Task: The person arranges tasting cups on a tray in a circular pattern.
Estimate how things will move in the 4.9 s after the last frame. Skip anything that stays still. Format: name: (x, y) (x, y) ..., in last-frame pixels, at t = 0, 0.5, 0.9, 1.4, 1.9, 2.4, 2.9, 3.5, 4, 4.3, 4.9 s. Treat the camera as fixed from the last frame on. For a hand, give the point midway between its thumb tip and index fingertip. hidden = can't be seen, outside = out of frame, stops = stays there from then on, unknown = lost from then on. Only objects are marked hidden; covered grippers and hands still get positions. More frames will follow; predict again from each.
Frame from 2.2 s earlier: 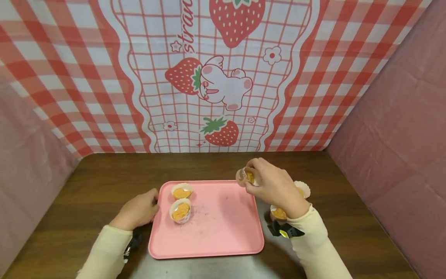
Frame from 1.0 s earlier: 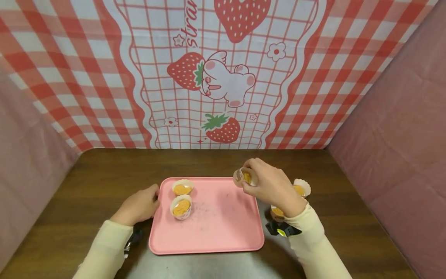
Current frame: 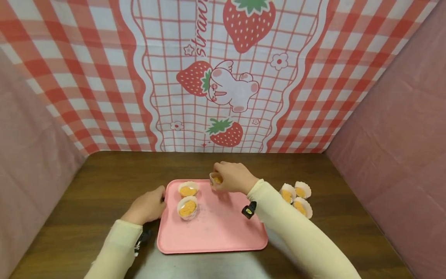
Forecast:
beige paper cup with orange filling: (217, 180) (205, 183) (208, 186) stops
right hand: (220, 181) (210, 183) (214, 178) (247, 175) (257, 175) (257, 177) (255, 180) (249, 184) (251, 182) (276, 172) (300, 179)

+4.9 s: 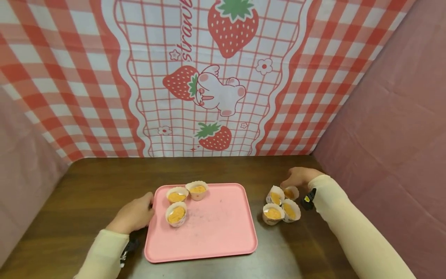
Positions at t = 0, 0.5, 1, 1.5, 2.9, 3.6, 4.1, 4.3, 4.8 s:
beige patterned paper cup with orange filling: (291, 193) (291, 193) (290, 193) (290, 187) (279, 170) (254, 167) (244, 170) (241, 172) (239, 175)
right hand: (288, 181) (289, 189) (287, 185) (291, 190) (281, 167) (257, 164) (246, 169) (243, 170) (240, 174)

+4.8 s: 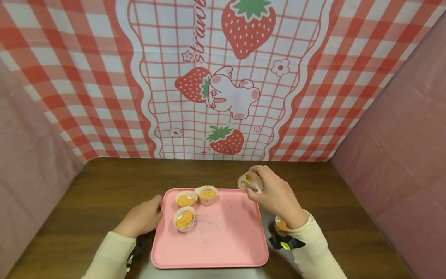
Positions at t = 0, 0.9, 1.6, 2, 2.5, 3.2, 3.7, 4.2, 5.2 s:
beige patterned paper cup with orange filling: (250, 183) (245, 186) (244, 187) (243, 188) (236, 193) (226, 200) stops
right hand: (251, 180) (247, 183) (245, 184) (245, 185) (236, 192) (227, 199) (230, 196) (239, 196) (252, 188)

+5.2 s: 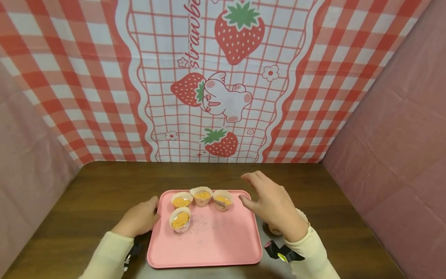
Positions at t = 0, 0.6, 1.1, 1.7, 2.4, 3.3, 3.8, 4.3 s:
white dotted paper cup with orange filling: hidden hidden hidden hidden (277, 203) (276, 201) (271, 196) (268, 189)
right hand: (245, 187) (246, 187) (247, 188) (260, 183) (280, 201) (281, 199) (274, 194) (270, 187)

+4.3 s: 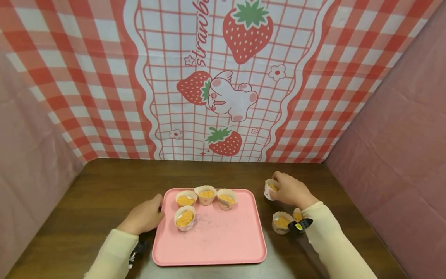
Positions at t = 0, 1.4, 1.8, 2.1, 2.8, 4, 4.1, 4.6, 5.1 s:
white dotted paper cup with orange filling: (272, 189) (248, 189) (247, 191) (246, 194) (243, 206) (237, 211) stops
right hand: (274, 187) (250, 188) (248, 191) (248, 193) (244, 205) (240, 213) (240, 212) (238, 212) (240, 198)

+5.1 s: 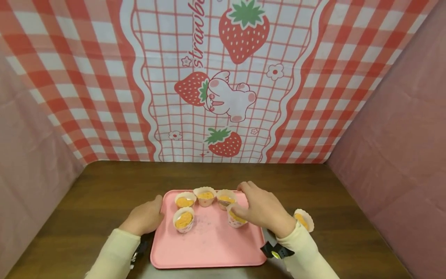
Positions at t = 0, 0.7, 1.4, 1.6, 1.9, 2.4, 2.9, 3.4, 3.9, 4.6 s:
white printed paper cup with orange filling: (303, 222) (303, 222) (303, 222) (303, 222) (303, 222) (302, 221) (301, 220) (294, 210) (289, 204) (274, 180)
right hand: (239, 199) (242, 193) (247, 188) (258, 185) (280, 185) (301, 209) (299, 219) (296, 209) (290, 203) (278, 178)

